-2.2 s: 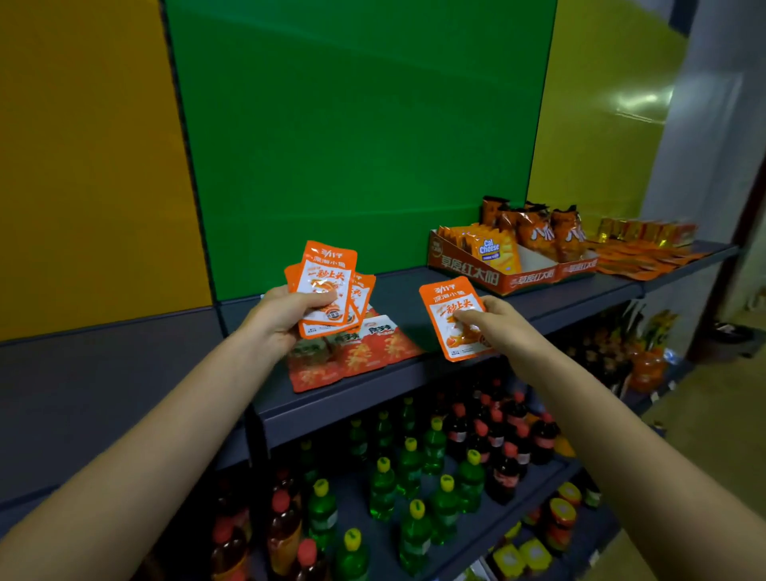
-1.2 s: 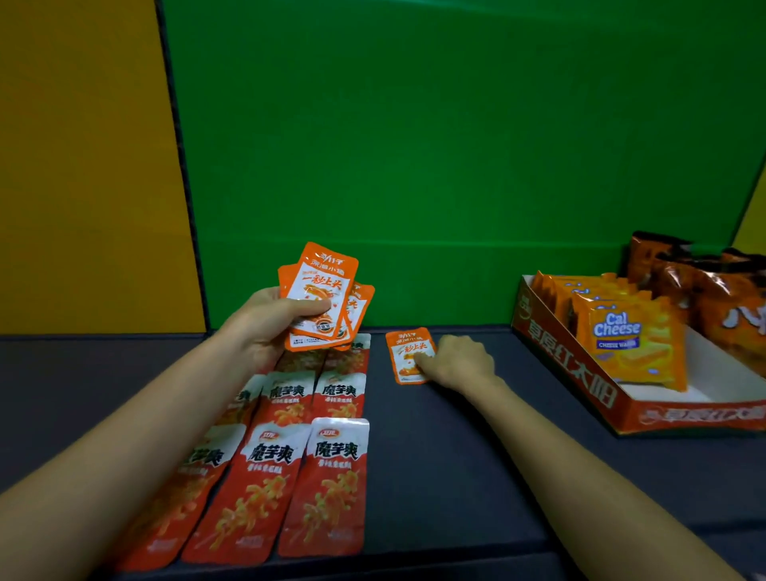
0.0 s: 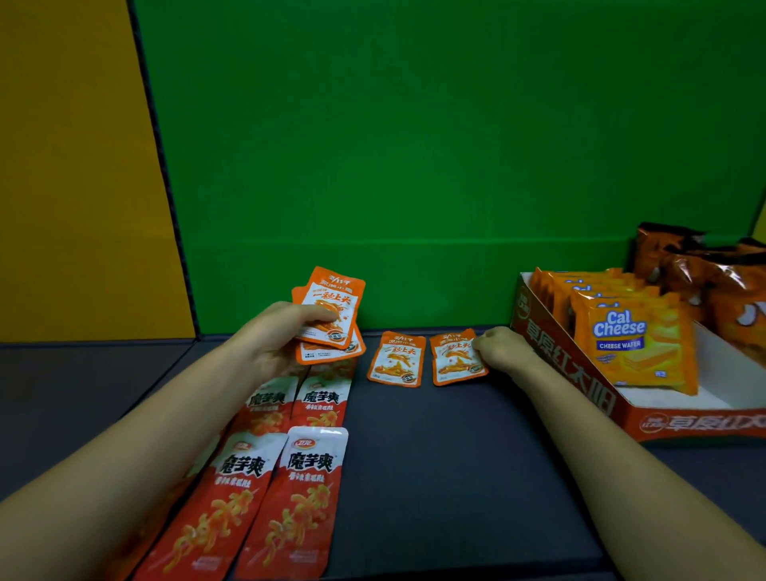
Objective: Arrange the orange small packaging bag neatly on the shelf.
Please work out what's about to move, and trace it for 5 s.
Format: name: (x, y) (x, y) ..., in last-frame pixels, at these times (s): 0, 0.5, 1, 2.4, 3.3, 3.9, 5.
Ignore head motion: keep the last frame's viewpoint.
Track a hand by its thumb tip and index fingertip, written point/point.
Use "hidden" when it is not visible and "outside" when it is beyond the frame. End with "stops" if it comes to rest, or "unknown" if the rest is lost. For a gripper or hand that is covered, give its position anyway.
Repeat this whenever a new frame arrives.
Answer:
small orange snack packet: (330, 308) (349, 317) (426, 328) (494, 362) hidden hidden hidden
small orange snack packet: (323, 335) (339, 344) (390, 349) (386, 392) (392, 411) (392, 411) hidden
left hand: (340, 322)/(340, 326) (349, 328)/(352, 332) (399, 330)/(409, 338) (391, 376)/(381, 380) (346, 357)/(326, 334) outside outside
right hand: (476, 341)/(475, 350) (465, 331)/(483, 338) (426, 322)/(423, 336) (507, 339)/(520, 340) (437, 354)/(431, 337) outside outside

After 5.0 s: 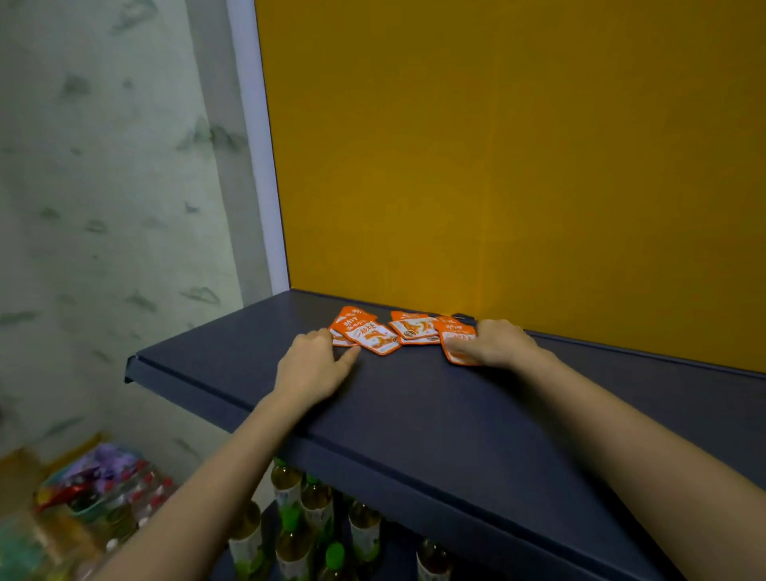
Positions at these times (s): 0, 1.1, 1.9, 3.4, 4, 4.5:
small orange snack packet: (458, 340) (466, 336) (433, 329) (425, 318) (425, 314) (537, 342)
small orange snack packet: hidden hidden hidden hidden (409, 305) (452, 307)
small orange snack packet: hidden hidden hidden (396, 332) (389, 335) (434, 331)
small orange snack packet: (366, 331) (359, 305) (363, 316) (385, 305) (383, 301) (414, 300)
small orange snack packet: (340, 337) (340, 326) (347, 318) hidden hidden hidden
left hand: (357, 341)/(331, 345) (360, 313)/(358, 308) (359, 324)/(358, 315) (399, 326)/(399, 311) (406, 317)/(408, 308) (446, 316)/(438, 305)
right hand: (443, 337)/(477, 339) (448, 340)/(495, 323) (423, 315)/(460, 322) (427, 310)/(436, 313) (421, 302)/(435, 306) (538, 321)/(556, 329)

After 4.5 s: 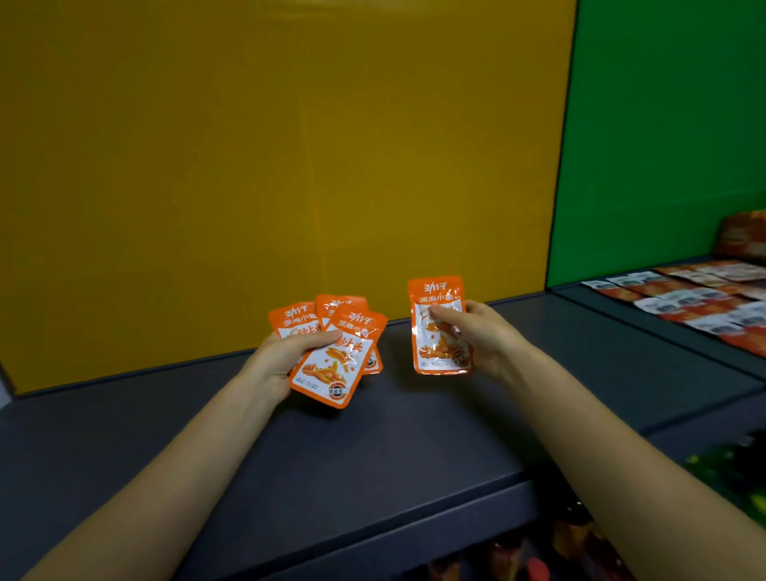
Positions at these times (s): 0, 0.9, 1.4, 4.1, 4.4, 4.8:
small orange snack packet: (439, 326) outside outside outside stops
small orange snack packet: (347, 323) outside outside outside outside outside
small orange snack packet: (337, 356) outside outside outside outside outside
small orange snack packet: (299, 332) (741, 275) outside outside outside outside
left hand: (345, 335)/(330, 327) outside outside outside unknown
right hand: (427, 309)/(432, 310) outside outside outside outside outside

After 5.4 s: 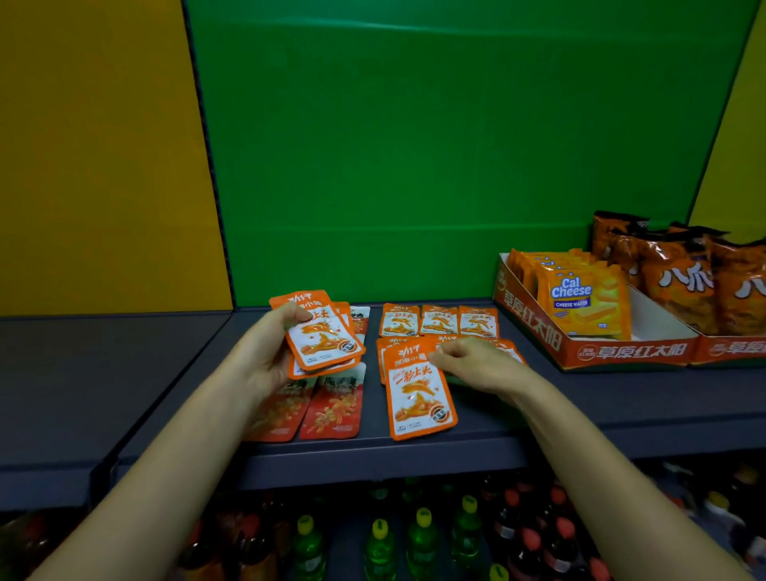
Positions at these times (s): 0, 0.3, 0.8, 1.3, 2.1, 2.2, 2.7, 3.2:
small orange snack packet: (418, 389) (408, 388) (408, 406) stops
small orange snack packet: (316, 329) (328, 336) (346, 338) (466, 349) (534, 376) (529, 379) (523, 386) (522, 386)
small orange snack packet: (328, 349) (324, 358) (341, 361) (424, 353) (469, 378) (464, 381) (464, 386) (468, 389)
left hand: (315, 319)/(324, 322) (327, 327)/(333, 331) (350, 330)/(353, 336) (430, 332)/(435, 335) (460, 355)/(444, 355) (458, 355)/(439, 351) (457, 357)/(434, 342) (446, 351)/(438, 332)
right hand: (424, 350)/(441, 372) (421, 356)/(446, 374) (423, 332)/(439, 358) (469, 334)/(502, 361) (542, 360)/(568, 390) (536, 364)/(562, 395) (530, 370)/(554, 389) (531, 371)/(556, 376)

